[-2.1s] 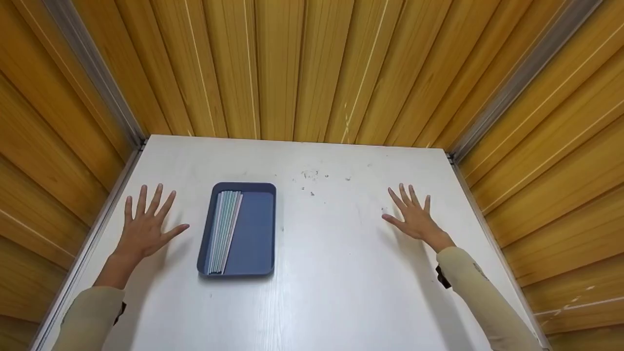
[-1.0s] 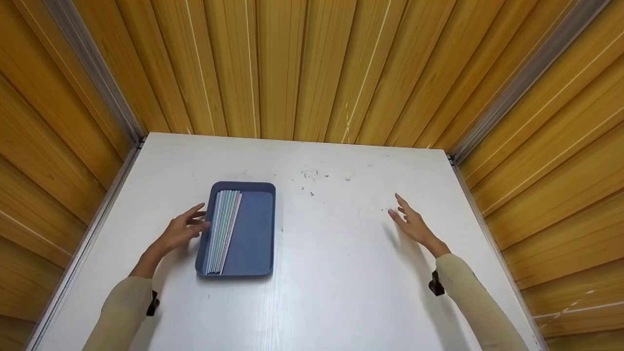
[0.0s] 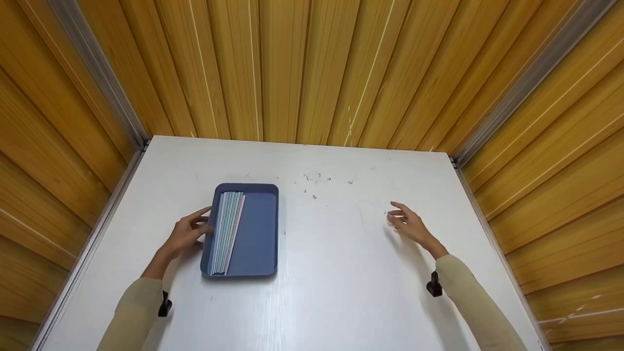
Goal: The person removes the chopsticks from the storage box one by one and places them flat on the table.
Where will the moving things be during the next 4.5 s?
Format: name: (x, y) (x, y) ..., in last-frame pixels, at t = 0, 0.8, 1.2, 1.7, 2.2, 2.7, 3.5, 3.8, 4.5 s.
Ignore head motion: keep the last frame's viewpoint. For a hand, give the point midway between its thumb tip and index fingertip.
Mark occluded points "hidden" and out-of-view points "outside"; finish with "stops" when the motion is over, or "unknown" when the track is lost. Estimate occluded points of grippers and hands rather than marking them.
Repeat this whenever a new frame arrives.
blue plastic tray: (242, 229) (269, 220) (280, 218) stops
pink chopstick: (236, 233) (236, 233) (236, 233) (236, 233) (236, 233) (236, 233) (236, 233) (269, 211) (272, 210)
left hand: (216, 220) (243, 210) (255, 209) stops
right hand: (396, 213) (391, 211) (388, 211) (371, 205) (329, 193) (296, 196) (285, 208) stops

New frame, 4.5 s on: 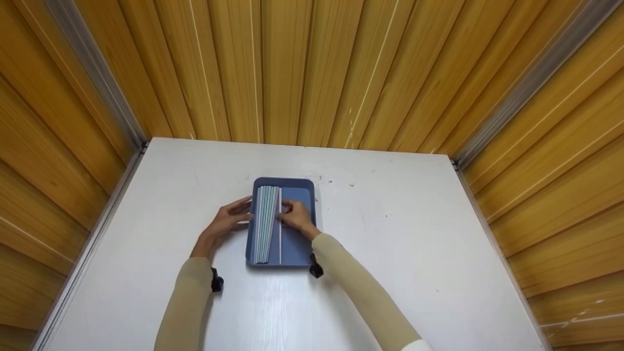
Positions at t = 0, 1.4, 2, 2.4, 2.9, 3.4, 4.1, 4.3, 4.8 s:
pink chopstick: (280, 224) (287, 222) (308, 213) (327, 213) (340, 224) (335, 229) (331, 229) stops
right hand: (285, 212) (291, 210) (312, 203) (332, 201) (344, 213) (338, 220) (335, 221) (338, 214) (311, 192)

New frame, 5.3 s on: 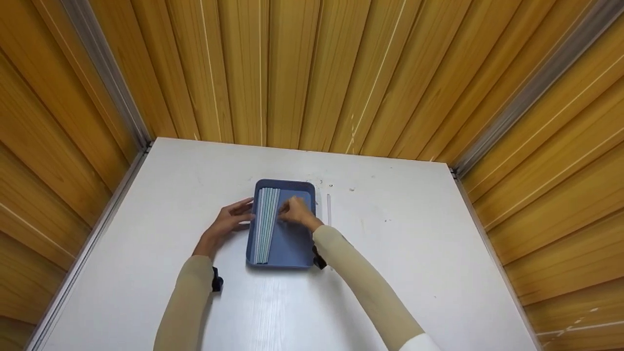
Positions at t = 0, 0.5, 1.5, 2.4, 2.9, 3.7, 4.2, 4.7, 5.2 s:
purple chopstick: (274, 225) (274, 226) (282, 227) (284, 220) (300, 214) (333, 215) (348, 227) (344, 231) (343, 233)
right hand: (284, 218) (281, 220) (286, 222) (287, 215) (303, 209) (338, 211) (353, 221) (348, 226) (346, 228)

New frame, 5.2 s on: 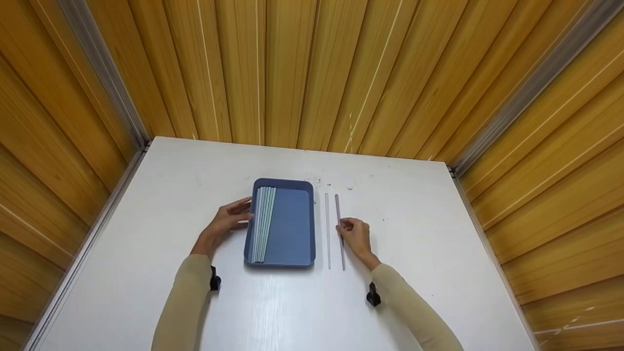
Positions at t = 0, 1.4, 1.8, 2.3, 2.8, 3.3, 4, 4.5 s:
right hand: (344, 227) (330, 197) (311, 188) (287, 203) (278, 215) (277, 219) (278, 221) (282, 221)

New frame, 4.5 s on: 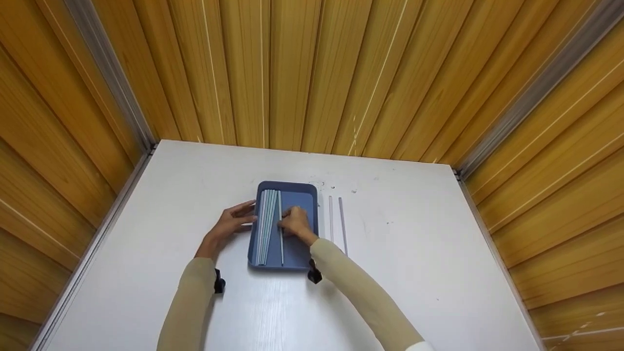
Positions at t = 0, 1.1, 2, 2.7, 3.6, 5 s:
light green chopstick: (281, 227) (294, 220) (333, 217) (362, 227) (358, 236) (356, 235)
right hand: (286, 224) (298, 216) (336, 214) (363, 222) (362, 233) (361, 221)

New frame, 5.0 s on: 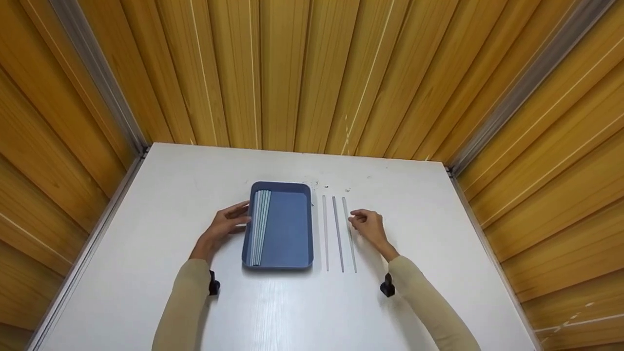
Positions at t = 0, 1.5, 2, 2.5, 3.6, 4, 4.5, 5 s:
light blue chopstick: hidden (265, 227) (265, 227) (265, 227) (278, 226) (284, 225) (283, 222) (290, 219)
right hand: (355, 219) (278, 222) (274, 225) (272, 225) (282, 223) (287, 222) (287, 220) (293, 215)

